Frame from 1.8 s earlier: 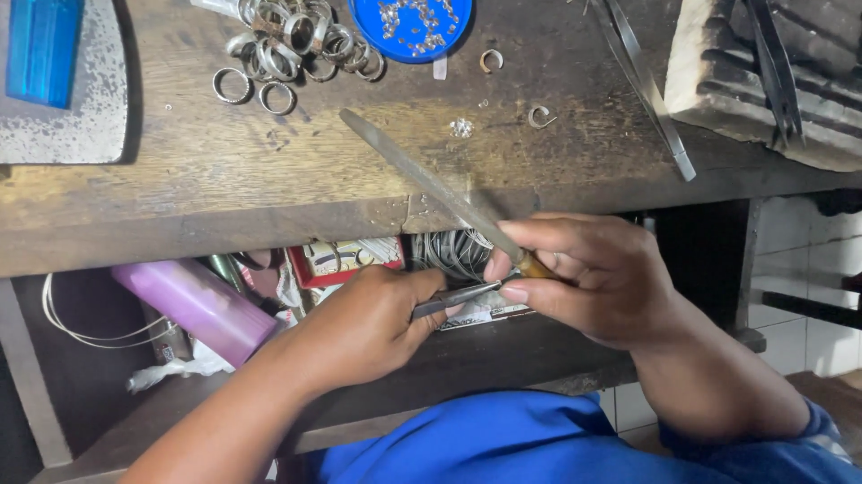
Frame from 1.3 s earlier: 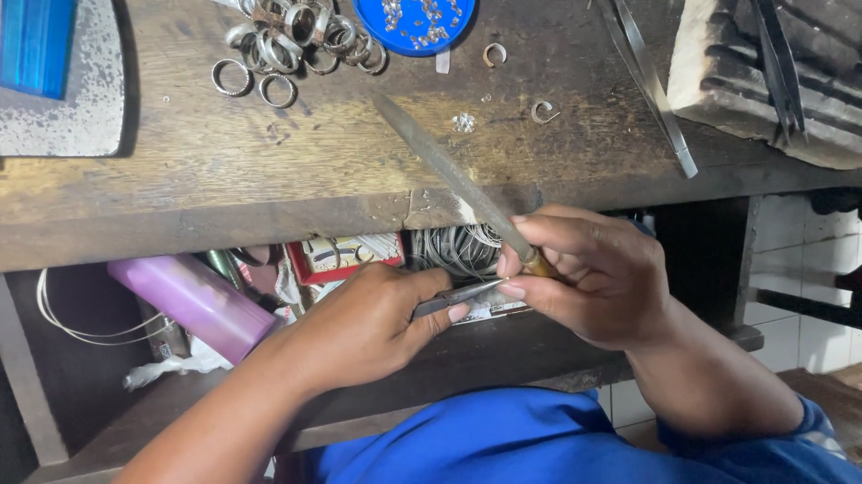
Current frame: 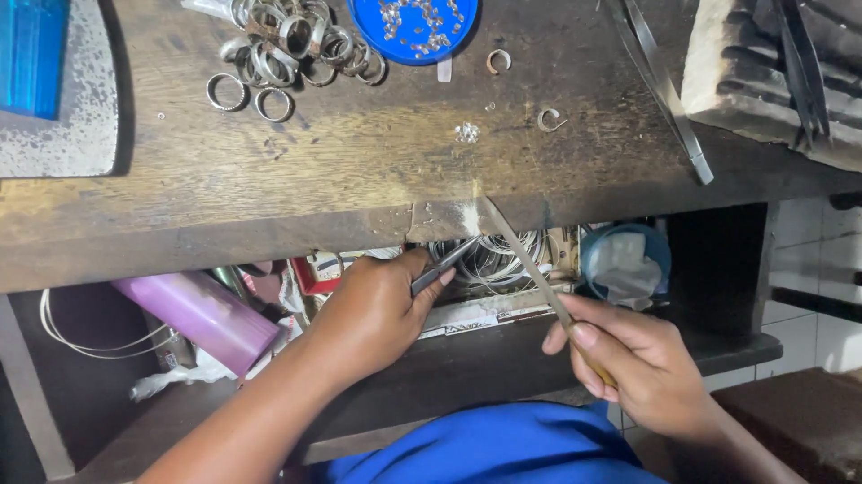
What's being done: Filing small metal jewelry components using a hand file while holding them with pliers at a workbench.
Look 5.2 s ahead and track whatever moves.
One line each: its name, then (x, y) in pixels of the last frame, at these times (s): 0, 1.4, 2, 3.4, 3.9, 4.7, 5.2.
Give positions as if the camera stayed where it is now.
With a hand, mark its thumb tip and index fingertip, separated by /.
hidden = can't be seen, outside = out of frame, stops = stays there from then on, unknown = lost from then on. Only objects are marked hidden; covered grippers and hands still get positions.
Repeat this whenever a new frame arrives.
hand file with wooden handle: (545, 289) (498, 246) (494, 242) (525, 282) (504, 201) (482, 217) (481, 203)
dark metal pliers: (424, 280) (421, 278) (423, 279) (425, 281) (422, 301) (425, 317) (427, 312)
tiny silver jewelry component: (480, 238) (475, 231) (477, 233) (480, 236) (494, 270) (502, 296) (498, 289)
left hand: (444, 278)/(424, 284) (441, 277)/(425, 294) (443, 277)/(426, 294) (443, 280)/(425, 297) (451, 306)/(423, 314) (457, 327)/(430, 325) (456, 321)/(430, 319)
right hand: (585, 335)/(562, 292) (537, 287)/(514, 246) (530, 288)/(511, 246) (564, 329)/(544, 292) (523, 286)/(528, 229) (493, 297)/(501, 257) (492, 287)/(505, 242)

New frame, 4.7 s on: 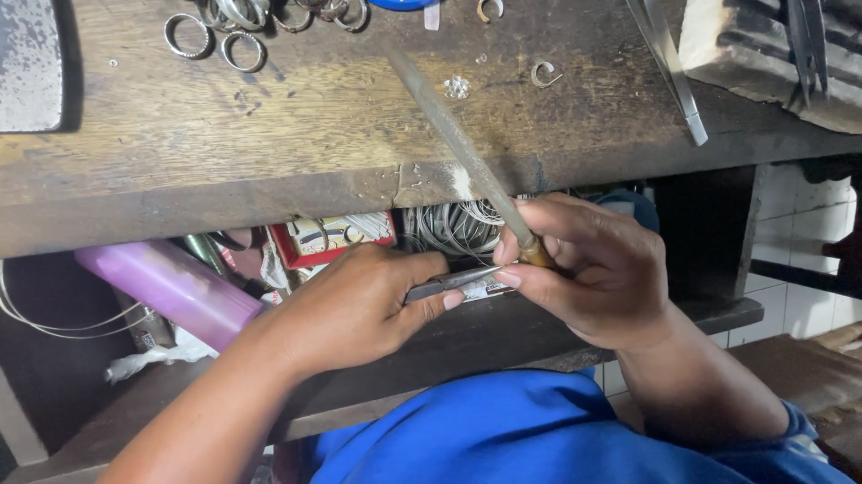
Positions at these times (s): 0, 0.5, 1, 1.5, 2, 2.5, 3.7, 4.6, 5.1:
hand file with wooden handle: (485, 181) (484, 167) (490, 155) (533, 268) (524, 260) (525, 258) (509, 237) (476, 156) (464, 199)
dark metal pliers: (423, 290) (424, 285) (423, 274) (419, 252) (420, 251) (419, 251) (417, 252) (417, 275) (421, 282)
tiny silver jewelry component: (504, 266) (499, 259) (500, 240) (474, 209) (479, 205) (478, 205) (476, 207) (490, 243) (498, 256)
left hand: (457, 299)/(428, 298) (455, 293)/(427, 293) (448, 278)/(430, 281) (439, 250)/(416, 259) (434, 251)/(414, 265) (436, 251)/(414, 263) (436, 249)/(413, 266) (431, 283)/(418, 278) (448, 291)/(426, 284)
right hand: (496, 266)/(505, 223) (494, 257)/(509, 207) (503, 244)/(523, 189) (576, 314)/(553, 270) (562, 307)/(538, 265) (559, 299)/(535, 315) (546, 278)/(523, 240) (507, 241)/(515, 168) (501, 253)/(505, 208)

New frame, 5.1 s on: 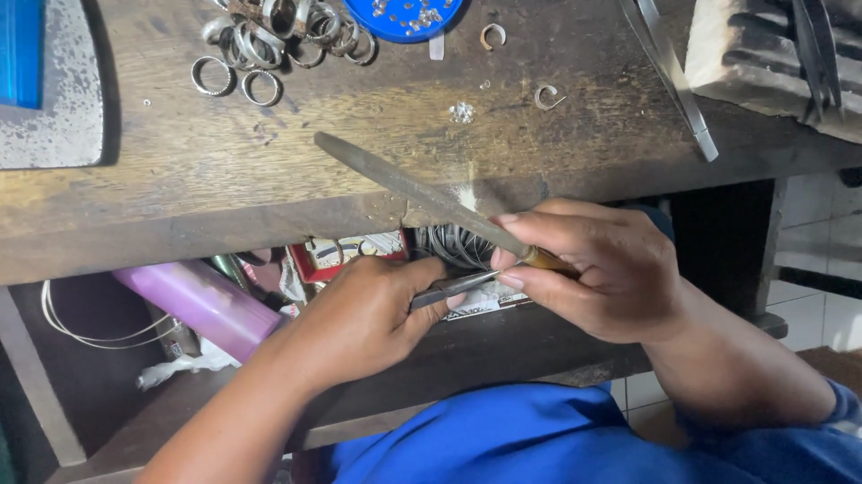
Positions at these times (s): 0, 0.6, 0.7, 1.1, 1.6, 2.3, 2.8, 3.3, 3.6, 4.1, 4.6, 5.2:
hand file with wooden handle: (465, 219) (465, 202) (466, 201) (502, 164) (542, 271) (502, 195) (457, 229) (469, 227) (467, 224) (519, 215) (499, 242) (501, 246)
dark metal pliers: (427, 297) (426, 299) (427, 299) (414, 264) (421, 268) (415, 268) (420, 306) (419, 308) (420, 305) (417, 267) stops
tiny silver jewelry component: (500, 273) (500, 271) (500, 270) (472, 223) (479, 226) (476, 226) (499, 286) (496, 288) (497, 283) (472, 221) stops
left hand: (453, 306)/(432, 298) (449, 308)/(436, 293) (444, 307)/(432, 294) (436, 268)/(405, 277) (440, 267)/(415, 276) (441, 269)/(420, 283) (454, 314)/(414, 323) (454, 316)/(427, 315) (452, 310)/(423, 312) (437, 264)/(409, 287) (444, 266)/(422, 285) (443, 269)/(420, 284)
right hand: (502, 271)/(503, 228) (498, 274)/(513, 216) (497, 271)/(513, 215) (533, 254)/(540, 192) (582, 300)/(552, 265) (552, 240)/(522, 209) (494, 294)/(499, 237) (499, 287)/(513, 244) (499, 285)/(510, 239) (550, 274)/(535, 227) (532, 287)/(508, 247) (537, 289)/(514, 253)

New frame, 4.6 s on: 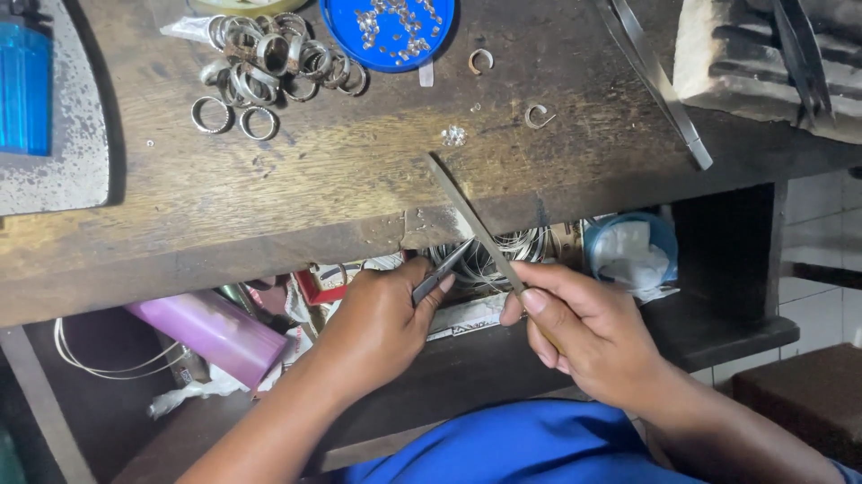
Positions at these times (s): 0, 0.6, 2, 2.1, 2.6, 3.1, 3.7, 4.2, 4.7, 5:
hand file with wooden handle: (498, 258) (501, 262) (450, 256) (450, 255) (450, 242) (449, 232) (539, 284) (533, 290) (543, 169) (572, 224)
dark metal pliers: (424, 288) (424, 288) (424, 320) (424, 321) (424, 314) (423, 311) (429, 288) (428, 286) (421, 298) (429, 308)
tiny silver jewelry component: (474, 239) (472, 240) (495, 293) (494, 293) (491, 284) (491, 278) (479, 239) (478, 237) (475, 247) (480, 260)
left hand: (445, 283)/(424, 303) (445, 286)/(423, 301) (459, 327)/(435, 325) (458, 326)/(437, 323) (457, 320)/(430, 321) (454, 314)/(438, 317) (448, 286)/(429, 301) (446, 284)/(428, 298) (441, 300)/(428, 315) (443, 318)/(438, 317)
right hand: (533, 302)/(508, 262) (538, 304)/(514, 269) (499, 294)/(490, 248) (497, 292)/(491, 248) (493, 287)/(488, 238) (492, 282)/(492, 232) (583, 332)/(556, 292) (572, 334)/(546, 297) (591, 214)/(552, 167) (559, 283)/(553, 209)

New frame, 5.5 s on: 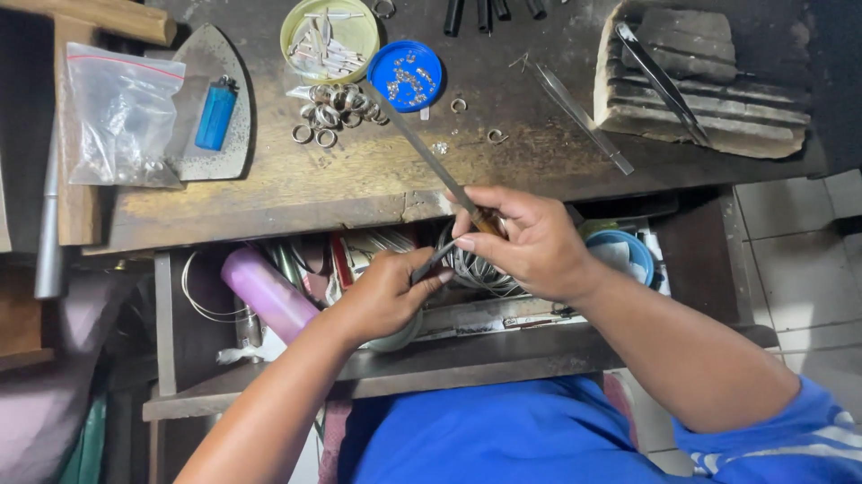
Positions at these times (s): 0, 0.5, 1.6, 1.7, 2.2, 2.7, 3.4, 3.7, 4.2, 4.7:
hand file with wooden handle: (447, 180) (494, 126) (480, 76) (478, 75) (450, 59) (443, 59) (448, 59) (450, 61) (444, 59) (437, 43)
dark metal pliers: (422, 272) (330, 137) (315, 130) (315, 131) (301, 122) (299, 121) (302, 122) (341, 151) (301, 127) (271, 113)
left hand: (447, 276)/(437, 284) (362, 137)/(370, 165) (346, 128)/(369, 148) (346, 128)/(370, 148) (331, 119)/(356, 140) (328, 116)/(355, 139) (335, 117)/(350, 141) (352, 144)/(363, 143) (335, 131)/(341, 144) (315, 114)/(321, 126)
right hand: (460, 232)/(458, 181) (487, 176)/(480, 140) (474, 139)/(478, 103) (471, 138)/(478, 103) (452, 131)/(460, 83) (446, 130)/(456, 79) (460, 144)/(464, 95) (463, 140)/(465, 97) (459, 138)/(461, 94) (461, 119)/(456, 115)

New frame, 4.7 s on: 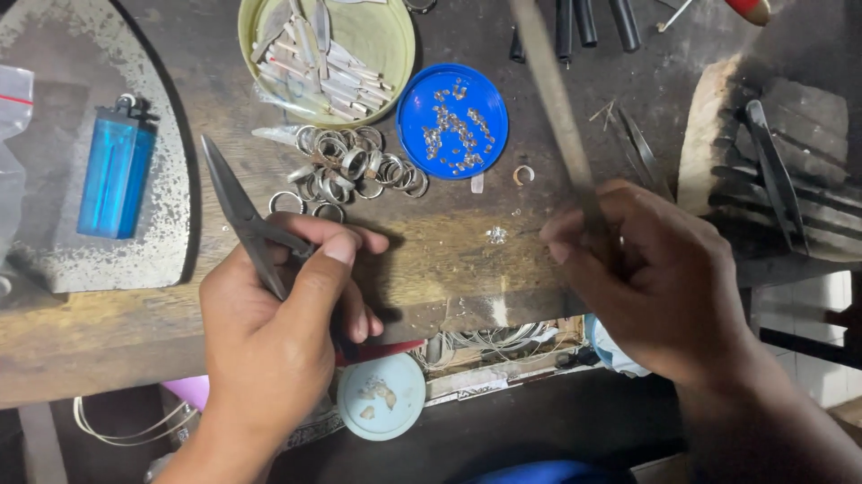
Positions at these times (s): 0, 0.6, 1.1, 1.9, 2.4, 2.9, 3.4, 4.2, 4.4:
hand file with wooden handle: (572, 155) (410, 216) (367, 247) (498, 184) (619, 184) (607, 195) (636, 228) stops
dark metal pliers: (257, 239) (185, 259) (177, 261) (187, 261) (285, 252) (244, 241) (262, 261) (265, 254) (265, 254)
pale blue round lid: (381, 395) (381, 395) (381, 395) (381, 395) (381, 395) (381, 395) (380, 398) (469, 314) (465, 309)
left hand: (341, 239)/(348, 255) (271, 234)/(290, 245) (274, 238)/(288, 240) (275, 230)/(287, 242) (354, 243)/(364, 260) (329, 234)/(332, 251) (342, 247)/(344, 264) (347, 245)/(346, 258) (350, 245)/(349, 259)
right hand: (560, 242)/(558, 240) (455, 253)/(448, 223) (436, 244)/(411, 232) (526, 233)/(523, 214) (636, 216)/(630, 167) (627, 217)/(617, 174) (410, 429)/(375, 423) (511, 310)/(514, 341) (516, 306)/(528, 327)

